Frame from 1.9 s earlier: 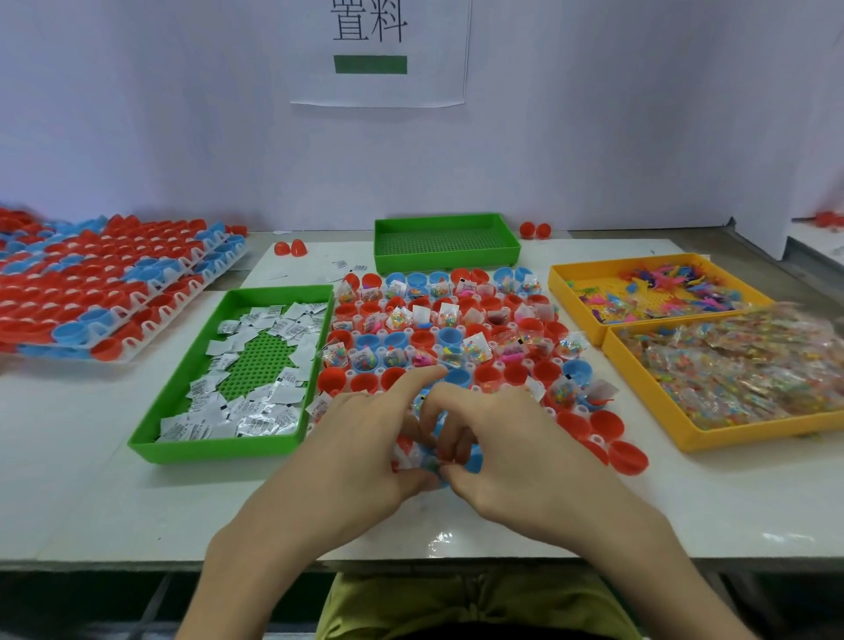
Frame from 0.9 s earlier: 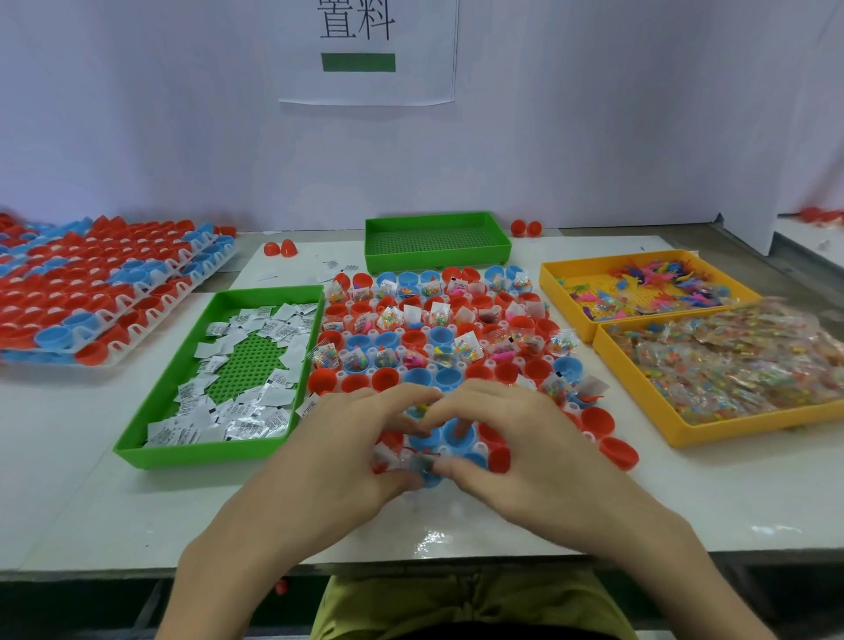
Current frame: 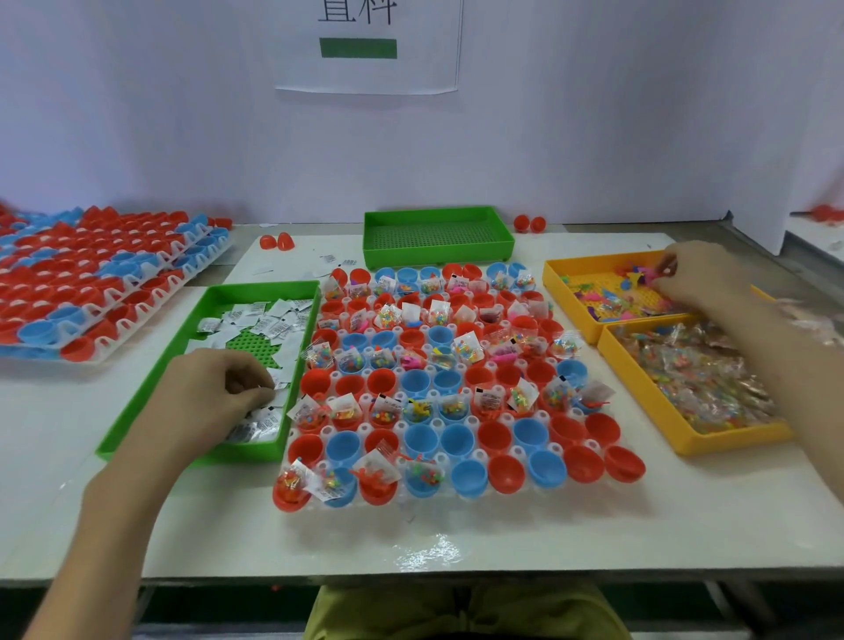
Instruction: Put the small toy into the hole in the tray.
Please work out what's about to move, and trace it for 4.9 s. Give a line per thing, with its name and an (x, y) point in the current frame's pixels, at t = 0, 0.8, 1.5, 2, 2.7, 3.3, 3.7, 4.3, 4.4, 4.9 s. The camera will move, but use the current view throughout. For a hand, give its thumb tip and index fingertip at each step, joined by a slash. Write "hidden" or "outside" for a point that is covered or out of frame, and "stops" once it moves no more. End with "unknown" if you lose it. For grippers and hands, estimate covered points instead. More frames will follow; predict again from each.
white paper slip: hidden (263, 315) (446, 304) (481, 302) (455, 308) (482, 317) (481, 322) (479, 330) (478, 334) (490, 388)
small red toy: hidden (657, 249) (550, 252) (486, 310) (463, 311) (488, 320) (484, 328) hidden hidden hidden
clear candy packet: hidden hidden hidden hidden hidden (647, 305) (509, 330) (467, 333) (470, 333) hidden
left hand: (271, 399)/(273, 398) (269, 322)/(266, 300) (439, 304)/(440, 296) (463, 301)/(494, 289) (460, 314)/(474, 292) (493, 328)/(489, 303) (494, 336)/(493, 306) (484, 355)/(482, 328) (480, 353)/(479, 337) (497, 460)/(489, 367)
right hand: (650, 283)/(652, 279) (657, 253)/(656, 252) (562, 254)/(568, 243) (509, 288)/(508, 283) (631, 365)/(632, 357) (663, 297)/(653, 291) (512, 306)/(498, 296) (492, 351)/(491, 327) (490, 355)/(486, 329) (486, 396)/(480, 368)

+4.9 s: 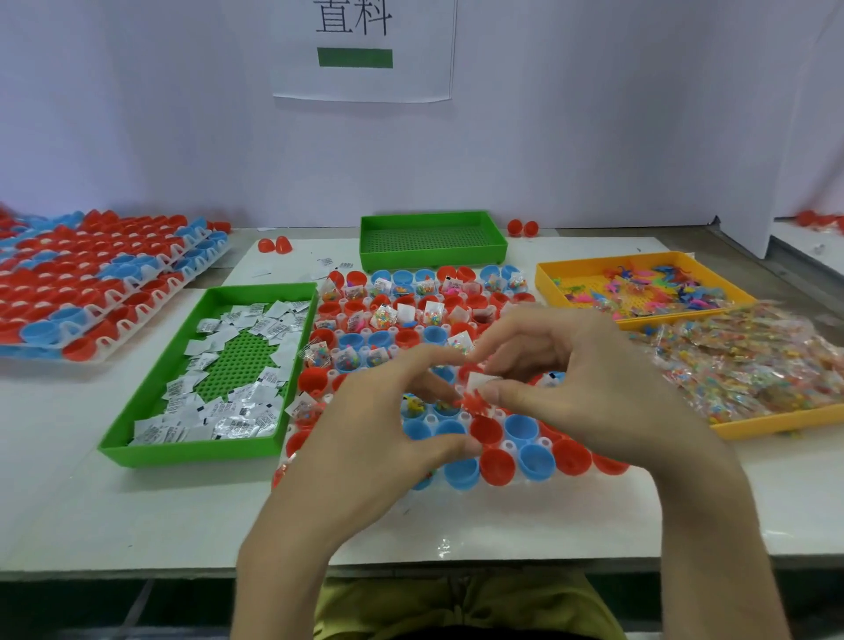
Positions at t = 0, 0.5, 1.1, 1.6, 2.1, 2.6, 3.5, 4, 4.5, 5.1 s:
white paper slip: (483, 385) (463, 446) (455, 453) (456, 454) (458, 455) (460, 455) (460, 464) stops
white slip with candy packet: hidden hidden hidden hidden hidden hidden hidden (277, 353) (455, 284) (488, 299)
clear candy packet: hidden hidden hidden hidden hidden hidden hidden hidden (572, 233) (489, 307)
left hand: (488, 451)/(480, 362) (479, 474)/(479, 375) (478, 470)/(479, 360) (476, 464)/(478, 356) (478, 468)/(482, 373) (478, 472)/(481, 368) (275, 377)/(265, 335) (277, 355)/(277, 360) (462, 298)/(447, 298) (504, 322)/(508, 302)
right hand: (477, 390)/(471, 362) (459, 443)/(443, 388) (451, 453)/(435, 390) (469, 452)/(434, 439) (459, 453)/(433, 438) (470, 465)/(432, 434) (659, 350)/(675, 319) (672, 312)/(664, 321) (588, 241)/(583, 230) (512, 295)/(519, 287)

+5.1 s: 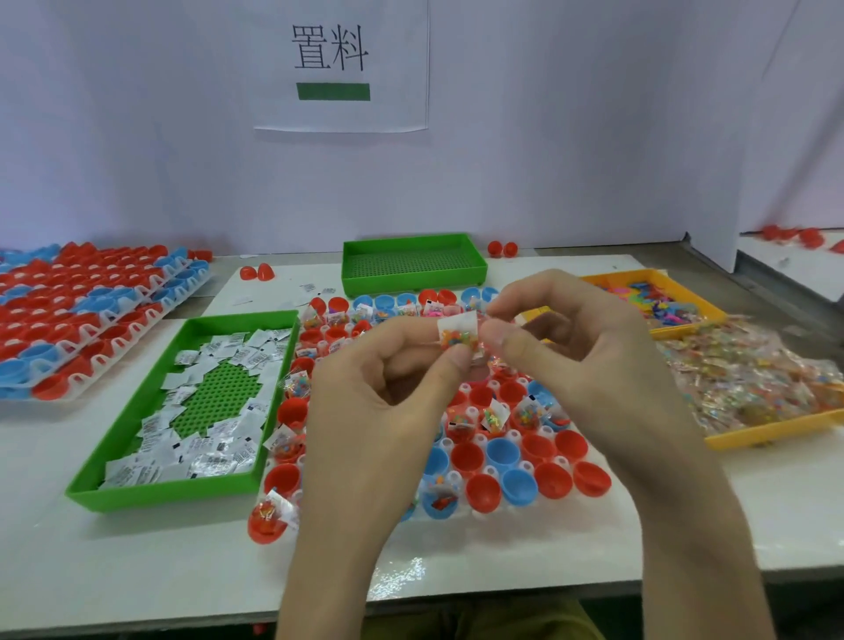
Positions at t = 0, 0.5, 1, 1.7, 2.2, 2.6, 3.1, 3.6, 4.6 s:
white slip with candy packet: (458, 330) (427, 333) (427, 335) (463, 316) (458, 324) (441, 337) (457, 370) (478, 402) hidden
clear candy packet: (459, 338) (426, 339) (427, 342) (462, 319) (450, 322) (439, 344) (448, 380) hidden hidden
small pink toy: hidden hidden (547, 260) (520, 280) (486, 305) (468, 328) (463, 368) (458, 407) hidden
left hand: (474, 352)/(476, 333) (437, 352)/(442, 343) (434, 354)/(430, 333) (471, 327)/(462, 286) (461, 333)/(456, 309) (448, 355)/(440, 324) (455, 393)/(439, 338) (478, 433)/(470, 360) (498, 499)/(500, 384)
right hand: (481, 326)/(488, 317) (561, 316)/(559, 304) (543, 256)/(550, 257) (487, 294)/(468, 307) (470, 325)/(466, 301) (464, 335)/(458, 316) (473, 343)/(451, 324) (465, 408)/(458, 389) (472, 490)/(481, 484)

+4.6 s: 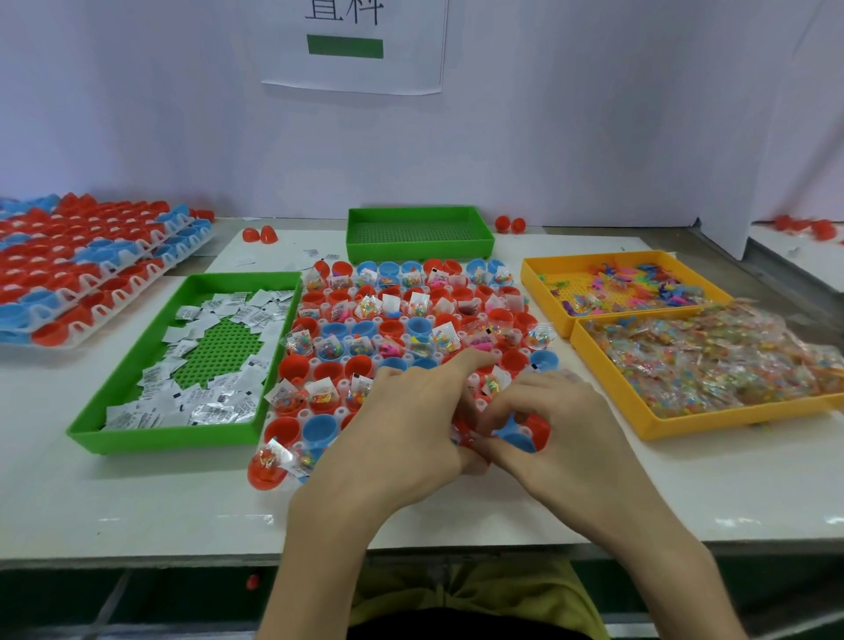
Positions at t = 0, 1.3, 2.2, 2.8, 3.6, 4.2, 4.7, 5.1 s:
white printed paper slip: hidden hidden (247, 325) (397, 246) (437, 296) (445, 314) (491, 310) (470, 317)
small green toy: hidden hidden hidden (422, 248) (441, 304) (451, 315) (499, 319) (494, 318)
clear candy packet: hidden hidden hidden hidden hidden (646, 321) (507, 290) (475, 309)
left hand: (496, 460)/(504, 349) (257, 368)/(257, 349) (236, 313)/(236, 312) (379, 248)/(382, 233) (424, 299)/(433, 286) (433, 309)/(438, 295) (481, 307)/(484, 283) (473, 310)/(469, 276)
right hand: (471, 449)/(480, 442) (578, 280)/(585, 260) (559, 230)/(559, 232) (418, 251)/(420, 228) (559, 288)/(553, 275) (660, 317)/(662, 310) (501, 294)/(515, 286) (472, 306)/(479, 286)

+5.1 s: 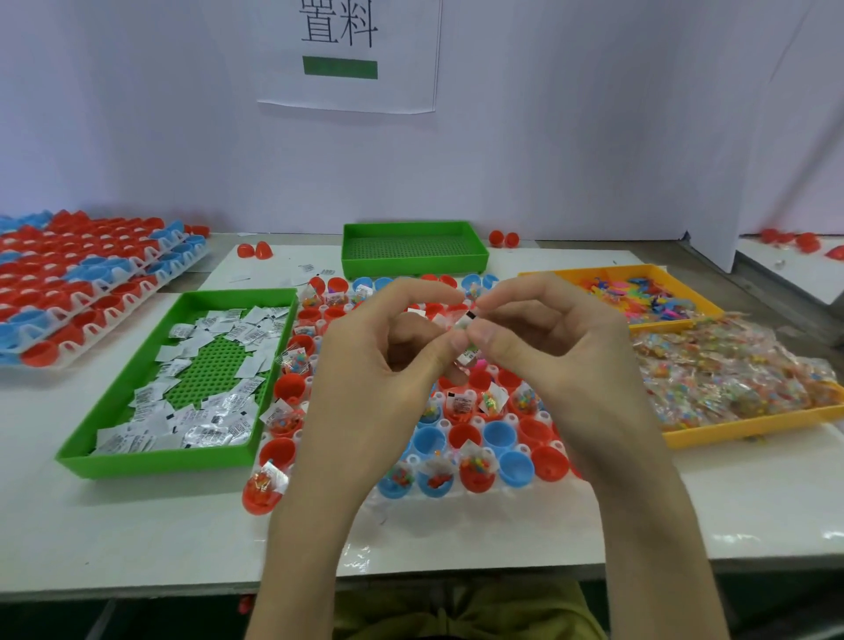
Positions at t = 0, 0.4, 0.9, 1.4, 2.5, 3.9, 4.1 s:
white printed paper slip: (467, 335) (479, 330) (480, 329) (527, 377) (516, 455) stops
small green toy: (491, 336) (485, 336) (477, 335) (521, 379) (512, 465) (521, 465) (521, 465)
clear candy packet: (472, 330) (474, 337) (477, 347) (526, 393) hidden hidden hidden
left hand: (471, 330)/(466, 297) (476, 337)/(479, 330) (474, 330)/(479, 319) (514, 405)/(513, 314) (528, 476)/(542, 371) (222, 409)/(229, 385) (219, 407)/(227, 384)
right hand: (470, 327)/(476, 307) (483, 350)/(492, 313) (478, 331)/(498, 303) (526, 375)/(533, 335) (518, 470)/(503, 434) (611, 335)/(613, 323) (613, 334)/(615, 323)

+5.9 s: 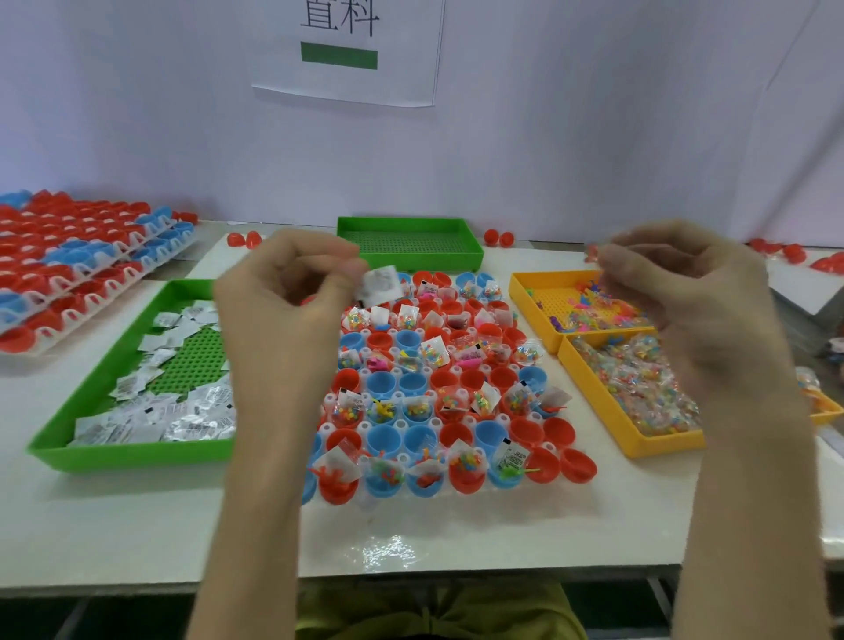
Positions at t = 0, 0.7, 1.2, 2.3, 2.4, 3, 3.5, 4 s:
white printed paper slip: (380, 285) (439, 305) (462, 296) (452, 294) (454, 295) (453, 302) (462, 307) (490, 316)
clear candy packet: (595, 255) (459, 301) (469, 301) (452, 302) (454, 304) (452, 309) (463, 314) (490, 324)
left hand: (356, 267)/(360, 250) (431, 281)/(425, 275) (464, 299)/(460, 283) (440, 301)/(447, 302) (445, 301)/(451, 300) (446, 307)/(453, 305) (457, 312)/(465, 308) (484, 318)/(492, 318)
right hand: (616, 253)/(623, 235) (469, 294)/(492, 287) (475, 295)/(507, 286) (610, 346)/(606, 337) (611, 340)/(603, 337) (607, 339)/(608, 333) (595, 347)/(591, 336) (593, 271)/(583, 257)

